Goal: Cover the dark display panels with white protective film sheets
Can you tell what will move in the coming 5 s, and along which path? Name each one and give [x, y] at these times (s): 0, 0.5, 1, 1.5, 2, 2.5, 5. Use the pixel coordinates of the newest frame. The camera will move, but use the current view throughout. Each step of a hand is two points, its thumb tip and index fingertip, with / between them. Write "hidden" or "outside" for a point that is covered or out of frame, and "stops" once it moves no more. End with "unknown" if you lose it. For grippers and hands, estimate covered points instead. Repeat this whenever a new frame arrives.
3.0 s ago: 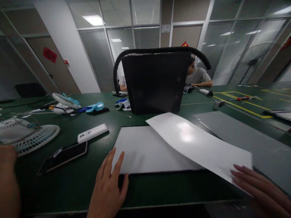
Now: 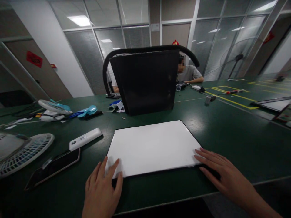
black-framed display panel: [153, 148] [153, 148] [153, 148] [153, 148] [153, 148] [153, 148] [235, 148]
white film sheet: [153, 148] [153, 148] [153, 148] [153, 148] [153, 148] [153, 148] [237, 143]
translucent film sheet: [153, 148] [153, 148] [153, 148] [153, 148] [153, 148] [153, 148] [237, 147]
left hand: [118, 173]/[117, 161] [117, 173]/[115, 161] [118, 173]/[117, 163] [117, 174]/[117, 164] [117, 174]/[117, 164] [116, 171]/[106, 162] [213, 134]/[209, 136]
right hand: [202, 169]/[193, 156] [204, 167]/[198, 152] [206, 163]/[204, 150] [207, 163]/[203, 153] [207, 163]/[203, 155] [206, 169]/[206, 154] unknown

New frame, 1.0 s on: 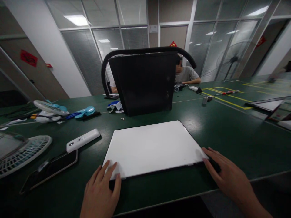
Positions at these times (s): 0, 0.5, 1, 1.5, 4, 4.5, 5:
black-framed display panel: [152, 148] [152, 148] [152, 148] [152, 148] [231, 148] [228, 151] [219, 153]
white film sheet: [152, 148] [152, 148] [152, 148] [152, 148] [233, 142] [240, 143] [246, 144]
translucent film sheet: [152, 148] [152, 148] [152, 148] [153, 148] [233, 145] [238, 145] [244, 145]
left hand: [117, 174]/[116, 164] [117, 175]/[116, 164] [117, 175]/[116, 165] [115, 172]/[105, 163] [210, 134]/[207, 136] [204, 133]/[202, 134] [201, 135]/[198, 138]

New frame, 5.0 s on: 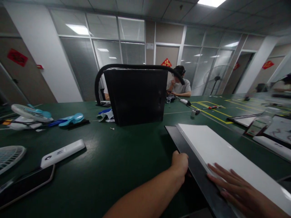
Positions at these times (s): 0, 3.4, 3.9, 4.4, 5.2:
black-framed display panel: [205, 168] [139, 160] stops
white film sheet: [225, 160] hidden hidden [143, 162] [139, 160]
left hand: [188, 150]/[186, 152] [107, 197]/[98, 180] [104, 196]/[94, 177] [104, 193]/[93, 176] [104, 195]/[98, 182]

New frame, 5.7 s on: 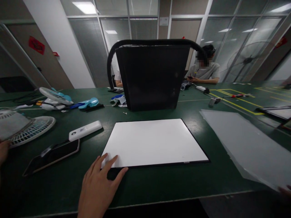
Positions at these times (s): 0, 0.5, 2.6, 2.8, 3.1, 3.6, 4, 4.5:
translucent film sheet: [244, 139] [224, 144] [153, 145] [153, 145] hidden hidden hidden hidden
translucent film sheet: hidden [255, 138] hidden [196, 142] [156, 154] [159, 144] [154, 141] [155, 142]
left hand: [122, 167]/[115, 157] [122, 166]/[109, 153] [122, 169]/[112, 159] [122, 166]/[98, 151] [120, 168]/[99, 149] [121, 168]/[117, 159] stops

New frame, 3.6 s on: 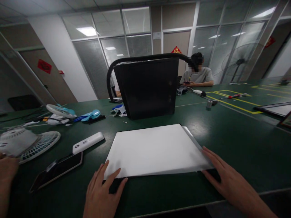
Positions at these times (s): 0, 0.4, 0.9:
right hand: [204, 170]/[202, 152] [203, 172]/[198, 157] [206, 173]/[199, 163]

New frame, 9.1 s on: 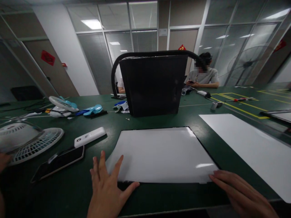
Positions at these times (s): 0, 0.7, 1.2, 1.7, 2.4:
white film sheet: [252, 145] [252, 145] hidden hidden [163, 153]
left hand: [132, 179]/[121, 157] [134, 180]/[123, 161] [134, 181]/[124, 165] [130, 178]/[117, 156] [134, 181]/[132, 169]
right hand: [227, 194]/[211, 178] [236, 185]/[234, 165] unknown

